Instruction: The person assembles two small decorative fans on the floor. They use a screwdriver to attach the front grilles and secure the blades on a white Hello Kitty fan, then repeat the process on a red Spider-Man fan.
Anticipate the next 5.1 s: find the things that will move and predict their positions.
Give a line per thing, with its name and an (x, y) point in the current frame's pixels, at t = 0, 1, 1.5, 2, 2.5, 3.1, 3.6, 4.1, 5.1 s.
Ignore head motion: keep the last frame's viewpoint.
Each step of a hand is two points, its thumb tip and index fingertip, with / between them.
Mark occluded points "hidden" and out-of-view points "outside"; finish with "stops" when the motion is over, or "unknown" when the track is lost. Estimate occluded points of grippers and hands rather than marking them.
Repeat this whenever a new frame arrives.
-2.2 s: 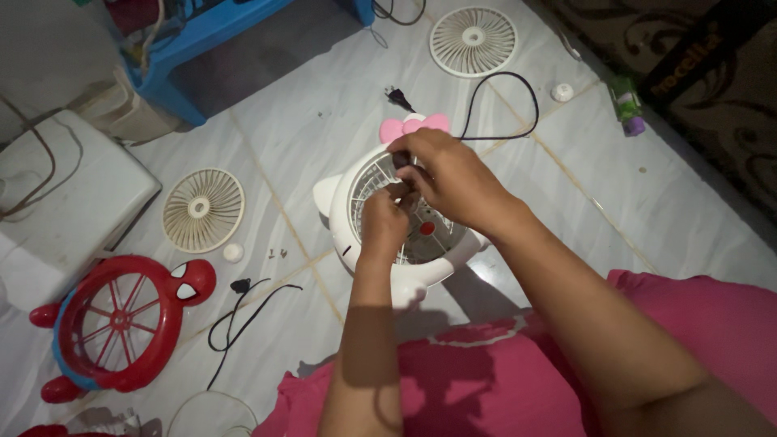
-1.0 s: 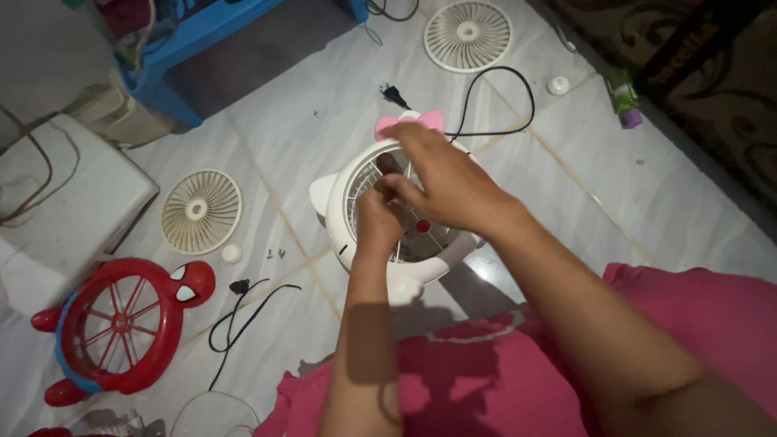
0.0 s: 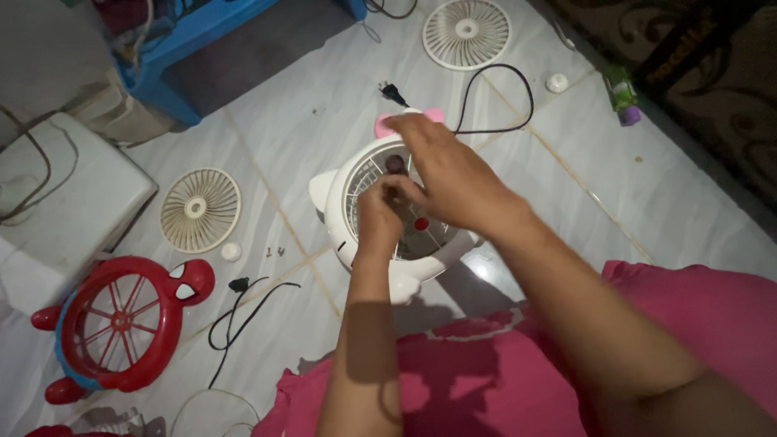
purple-handled screwdriver: (396, 168) (400, 186) (408, 168) (398, 165) (412, 166) (525, 123) (536, 129) (528, 134) (459, 221)
left hand: (399, 182)/(413, 179) (403, 191)/(405, 181) (406, 188)/(406, 190) (415, 191)/(411, 192) (405, 192)/(404, 186) (386, 187)/(386, 175) (380, 177)/(379, 167) (384, 179)/(382, 169) (397, 214)/(396, 190)
right hand: (396, 180)/(390, 127) (402, 190)/(377, 164) (385, 172)/(417, 153) (406, 179)/(392, 152) (393, 169)/(422, 162) (532, 65)/(532, 68) (529, 138)/(532, 130) (520, 140)/(525, 135) (406, 190)/(406, 173)

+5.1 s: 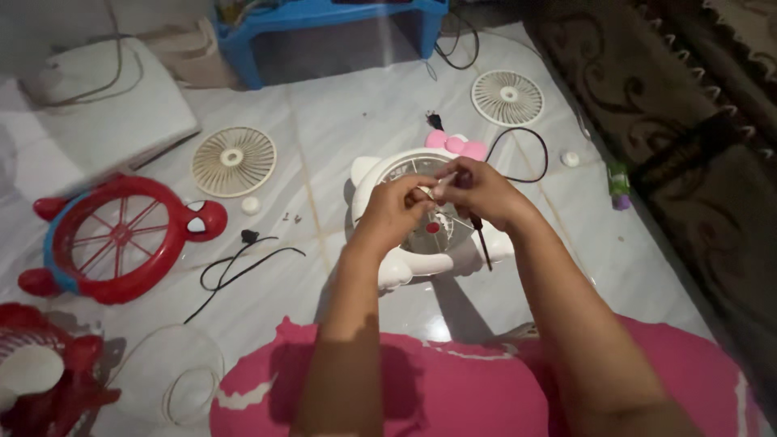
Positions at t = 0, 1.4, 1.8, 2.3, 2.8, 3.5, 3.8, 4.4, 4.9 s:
purple-handled screwdriver: (478, 228) (461, 203) (461, 203) (462, 202) (460, 200) (461, 195) (461, 196) (462, 196) (448, 173)
left hand: (430, 207)/(433, 187) (408, 207)/(411, 204) (410, 207)/(410, 206) (406, 206)/(410, 206) (408, 204)/(410, 203) (413, 208)/(412, 206) (410, 208)/(411, 206) (408, 207)/(413, 206) (415, 208)/(417, 208)
right hand: (441, 190)/(443, 178) (462, 181)/(463, 162) (462, 181)/(462, 161) (461, 183)/(461, 161) (462, 181)/(463, 160) (465, 176)/(467, 155) (464, 176)/(467, 155) (464, 176)/(466, 156) (453, 165)/(468, 144)

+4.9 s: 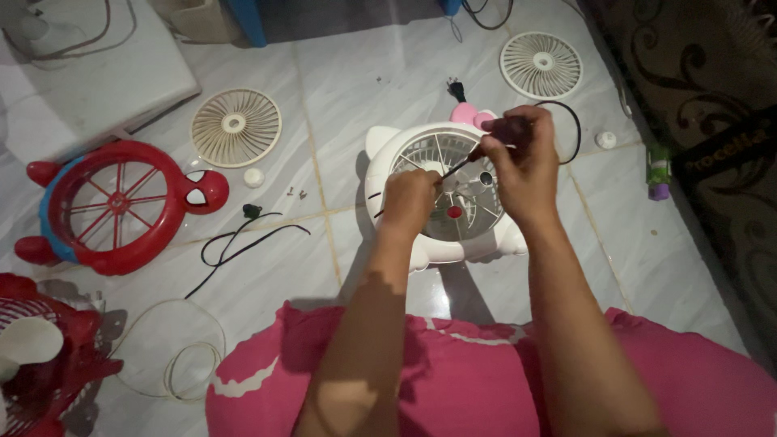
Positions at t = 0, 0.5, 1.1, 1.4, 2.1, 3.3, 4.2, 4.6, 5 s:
purple-handled screwdriver: (480, 151) (455, 161) (454, 159) (456, 159) (461, 157) (514, 131) (516, 129) (493, 137) (451, 156)
small metal screw: hidden hidden hidden hidden hidden (439, 147) (440, 149) (440, 166) hidden
left hand: (436, 186)/(439, 185) (434, 189)/(438, 181) (434, 189)/(438, 181) (433, 188)/(437, 180) (429, 189)/(434, 183) (437, 156)/(438, 144) (437, 158)/(438, 146) (407, 164)/(409, 150) (415, 195)/(423, 182)
right hand: (486, 141)/(507, 117) (450, 159)/(458, 134) (454, 159)/(462, 130) (453, 158)/(462, 131) (462, 152)/(474, 127) (551, 116)/(574, 103) (551, 114)/(575, 99) (504, 126)/(529, 97) (449, 156)/(457, 123)

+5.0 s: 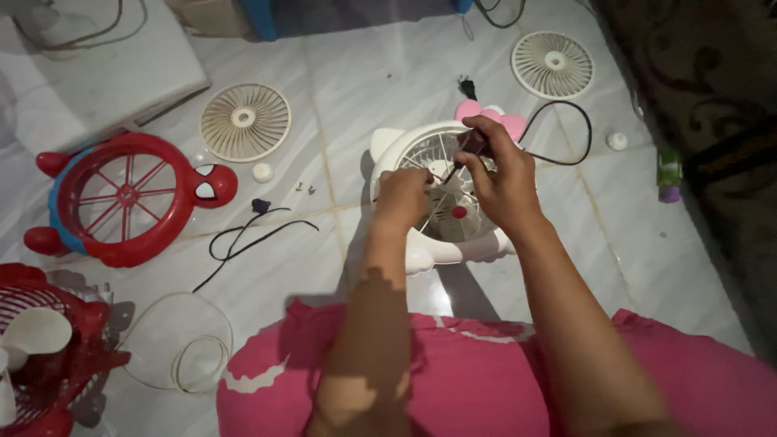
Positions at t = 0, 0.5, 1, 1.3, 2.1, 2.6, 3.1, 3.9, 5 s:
purple-handled screwdriver: (464, 154) (462, 155) (453, 158) (451, 159) (454, 151) (447, 152) (465, 144) (460, 155) (465, 146)
left hand: (424, 193)/(432, 180) (421, 193)/(433, 191) (427, 192)/(435, 191) (432, 188)/(434, 193) (443, 176)/(441, 170) (451, 184)/(445, 158) (456, 185)/(450, 154) (449, 178)/(443, 159) (449, 183)/(463, 139)
right hand: (462, 154)/(470, 120) (457, 156)/(465, 123) (444, 162)/(449, 130) (440, 164)/(445, 132) (432, 154)/(455, 121) (448, 140)/(461, 132) (447, 149)/(469, 141) (435, 151)/(467, 146) (459, 161)/(459, 148)

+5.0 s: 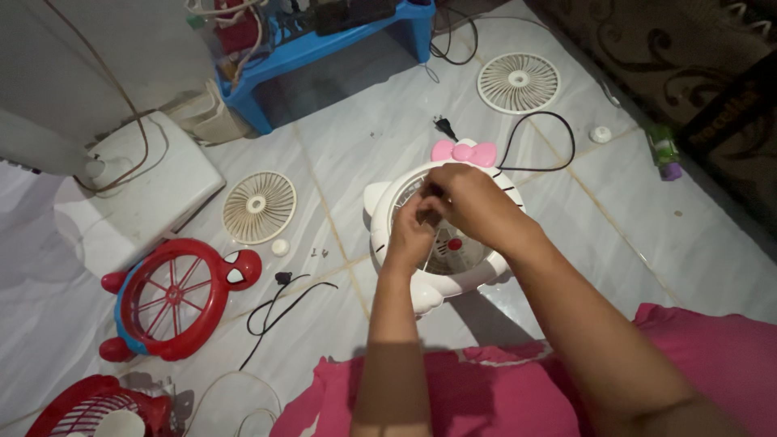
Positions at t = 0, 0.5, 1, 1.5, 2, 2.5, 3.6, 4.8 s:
white Hello Kitty fan: (447, 225) (444, 223) (449, 223) (448, 221) (448, 226) (441, 231) (441, 165) (433, 165)
purple-handled screwdriver: (431, 191) (425, 197) (437, 190) (431, 190) (426, 191) (465, 152) hidden (540, 219)
left hand: (437, 220)/(439, 180) (431, 213)/(436, 191) (432, 211)/(428, 193) (434, 212)/(435, 201) (422, 209)/(425, 200) (393, 222)/(368, 224) (406, 191)/(359, 166) (397, 194)/(364, 173)
right hand: (429, 204)/(427, 193) (434, 209)/(418, 186) (418, 205)/(447, 184) (411, 202)/(431, 185) (421, 206)/(430, 190) (466, 142)/(481, 145) (512, 189)/(531, 177) (522, 129)/(518, 116)

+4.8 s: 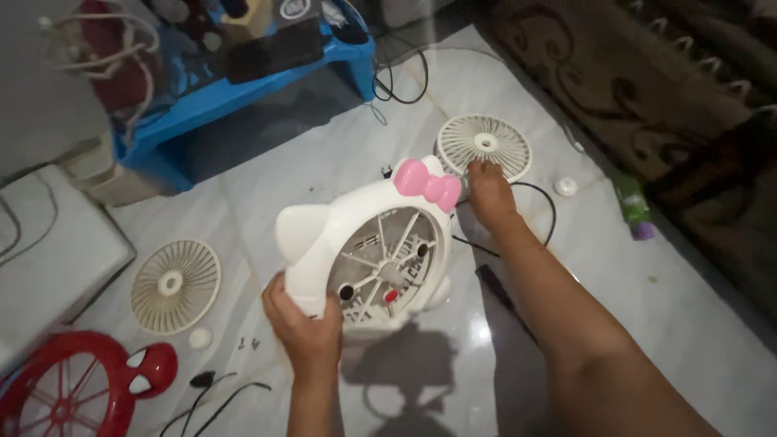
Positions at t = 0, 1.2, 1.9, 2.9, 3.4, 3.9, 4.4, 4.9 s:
white Hello Kitty fan: (370, 252) (402, 329) (394, 326) (386, 331) (393, 323) (390, 343) (338, 277) (365, 286)
white round fan grille: (484, 147) (387, 400) (386, 345) (380, 352) (386, 350) (386, 350) (354, 285) (391, 293)
small white round cap: (566, 187) (566, 187) (566, 187) (566, 187) (566, 187) (546, 188) (526, 188) (408, 265)
left hand: (327, 292)/(284, 270) (356, 330)/(306, 328) (360, 327)/(328, 325) (380, 331)/(299, 318) (313, 309)/(319, 321) (302, 305)/(307, 310) (246, 313)/(242, 308) (304, 311)/(289, 290)
right hand: (478, 184)/(473, 169) (434, 383)/(425, 356) (434, 304)/(440, 270) (399, 318)/(446, 255) (480, 227)/(504, 218) (556, 202)/(551, 181) (519, 190)/(525, 178) (412, 275)/(418, 247)

